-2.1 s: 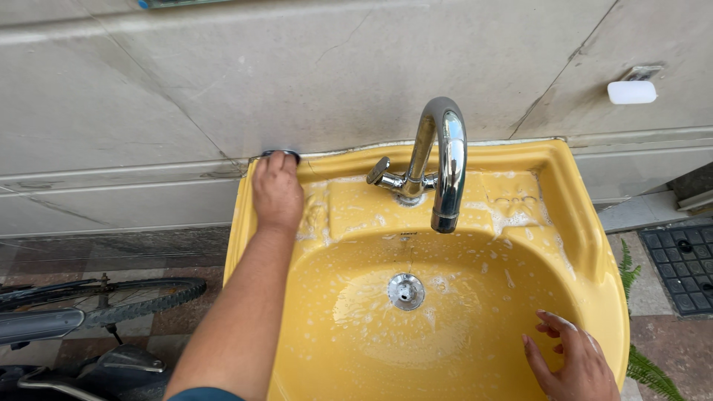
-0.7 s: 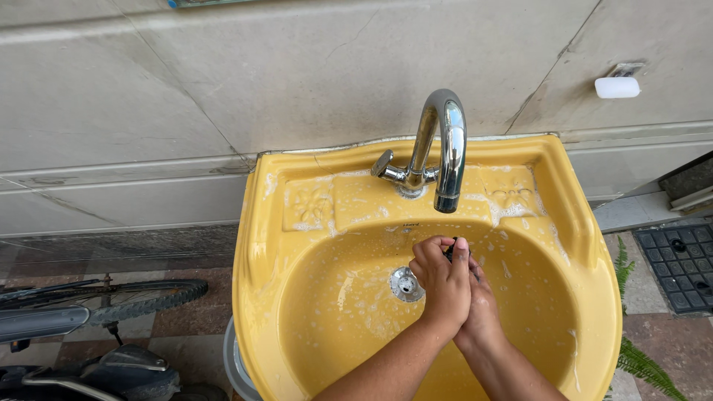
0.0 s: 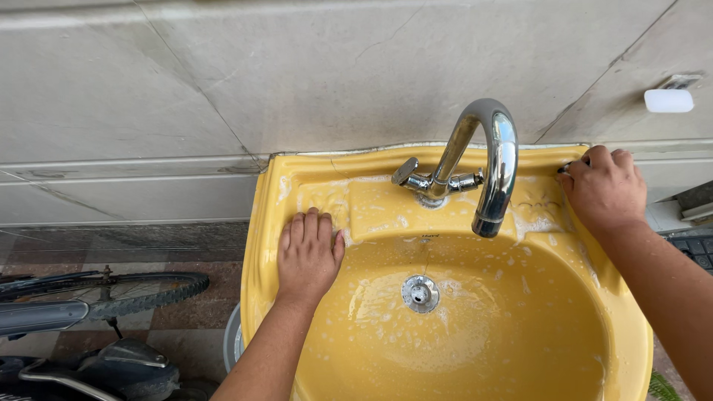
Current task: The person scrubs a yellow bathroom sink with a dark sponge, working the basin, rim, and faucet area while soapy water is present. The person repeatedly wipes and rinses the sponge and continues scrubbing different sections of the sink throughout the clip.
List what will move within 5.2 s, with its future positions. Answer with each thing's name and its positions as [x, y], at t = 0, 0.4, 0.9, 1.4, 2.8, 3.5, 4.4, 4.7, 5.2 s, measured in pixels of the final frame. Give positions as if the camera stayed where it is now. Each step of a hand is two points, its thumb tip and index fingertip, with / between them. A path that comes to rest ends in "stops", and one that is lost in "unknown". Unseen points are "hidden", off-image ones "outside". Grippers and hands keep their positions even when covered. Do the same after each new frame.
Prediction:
dark scrubbing sponge: [573, 167] [556, 177] [564, 173] [558, 171] [558, 178] hidden [565, 170] [558, 181] [559, 206]
right hand: [562, 180]/[573, 171] [561, 179]/[562, 170] [560, 175]/[570, 172] [560, 175]/[569, 169] [566, 179]/[569, 169] [538, 183]/[534, 176] [568, 175]/[568, 165] [556, 174]/[567, 167] [566, 193]/[576, 188]

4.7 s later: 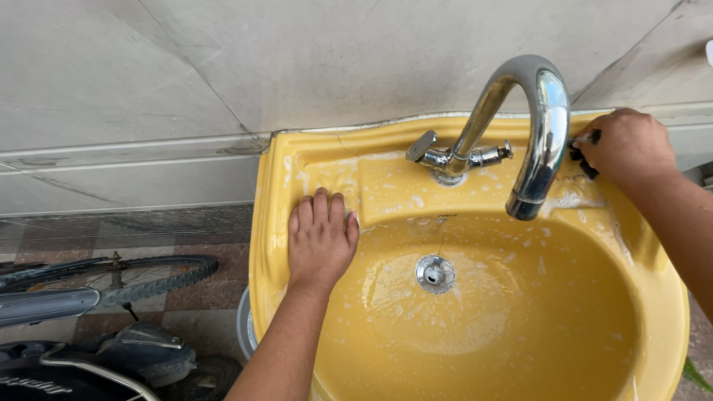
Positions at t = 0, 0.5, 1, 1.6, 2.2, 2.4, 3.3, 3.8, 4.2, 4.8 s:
dark scrubbing sponge: [584, 154] [583, 181] [567, 203] [565, 207] [563, 207] [561, 209] [560, 210] [589, 170] [586, 153] [582, 150]
right hand: [582, 146]/[594, 138] [592, 166]/[603, 160] [583, 178]/[586, 145] [578, 185]/[585, 147] [577, 184]/[582, 148] [569, 184]/[586, 150] [578, 183]/[594, 150] [581, 179]/[606, 167] [591, 173]/[592, 166] [587, 184]/[594, 179]

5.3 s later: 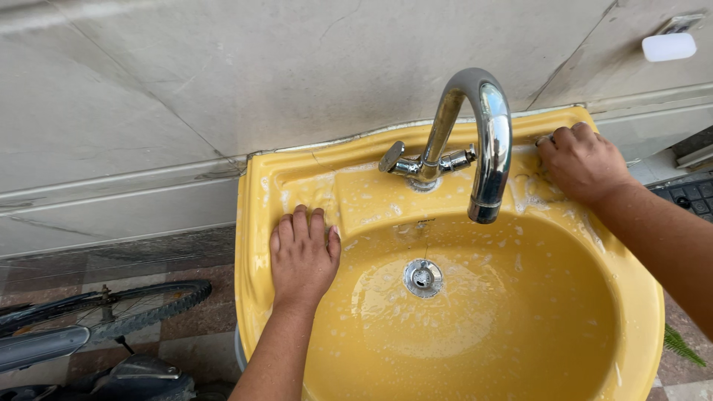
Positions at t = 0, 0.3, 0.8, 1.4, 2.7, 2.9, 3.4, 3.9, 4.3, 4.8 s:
dark scrubbing sponge: [545, 141] hidden hidden hidden [529, 178] [518, 185] [517, 188] [512, 174] [513, 172] [511, 164]
right hand: [554, 162]/[553, 152] [555, 165]/[561, 155] [555, 172]/[561, 165] [569, 197]/[574, 192] [536, 173]/[523, 163] [529, 181]/[518, 171] [524, 180]/[515, 171] [521, 168]/[510, 159] [519, 165]/[509, 155] [518, 163]/[513, 150]

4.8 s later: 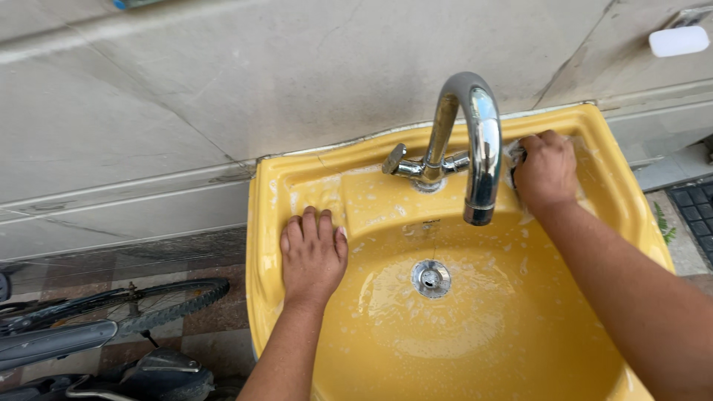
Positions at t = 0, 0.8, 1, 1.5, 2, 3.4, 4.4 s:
dark scrubbing sponge: [517, 163] [512, 189] [545, 157] [487, 166] [510, 184] [500, 192] [394, 192]
right hand: [524, 162]/[519, 148] [470, 197]/[473, 174] [515, 177]/[530, 149] [464, 189]/[472, 164] [464, 198]/[479, 164] [452, 194]/[454, 182] [397, 217]/[391, 191]

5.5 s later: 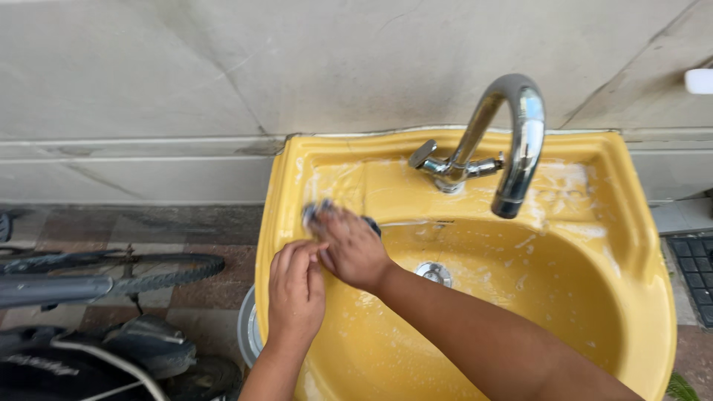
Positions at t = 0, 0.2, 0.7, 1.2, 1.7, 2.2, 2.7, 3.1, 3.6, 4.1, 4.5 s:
dark scrubbing sponge: [325, 216] [382, 206] [578, 265] [638, 253] [602, 169] [603, 328] [397, 396] [571, 376] [324, 377] [504, 386] [403, 350]
left hand: [313, 259]/[322, 246] [318, 272]/[326, 261] [328, 271]/[334, 252] [323, 269]/[333, 246] [317, 272]/[327, 257] [311, 270]/[321, 259] [313, 257]/[322, 250] [312, 261]/[321, 256] stops
right hand: [320, 245]/[314, 216] [399, 229]/[367, 213] [583, 300]/[571, 268] [614, 263]/[651, 230] [594, 188]/[587, 171] [600, 351]/[593, 341] outside/[399, 400] [560, 384]/[556, 366] outside/[323, 357] outside/[499, 383] [402, 385]/[398, 345]

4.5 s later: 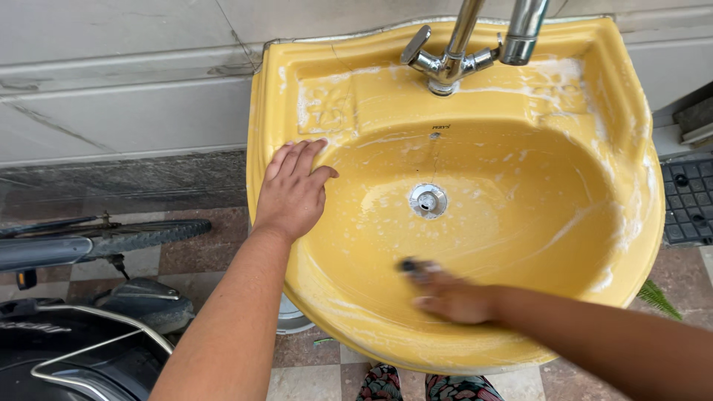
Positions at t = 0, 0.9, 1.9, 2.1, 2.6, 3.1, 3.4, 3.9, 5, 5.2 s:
dark scrubbing sponge: [414, 268] [327, 226] [392, 313] [463, 314] [509, 247] [558, 240] [592, 233] [535, 217] [344, 202] [342, 184]
left hand: [319, 184]/[332, 175] [321, 190]/[333, 165] [314, 186]/[331, 168] [313, 185]/[330, 168] [418, 263]/[421, 247] [421, 376]/[432, 315] [581, 336]/[562, 282] [462, 199]/[459, 187] [356, 232]/[364, 219] [365, 202]/[370, 188]
right hand: [417, 297]/[408, 266] [319, 244]/[324, 215] [403, 319]/[393, 305] [469, 320]/[454, 312] [513, 230]/[493, 241] [572, 220]/[542, 220] [616, 214]/[578, 209] [562, 195]/[525, 190] [558, 251]/[553, 234] [559, 252]/[554, 235]

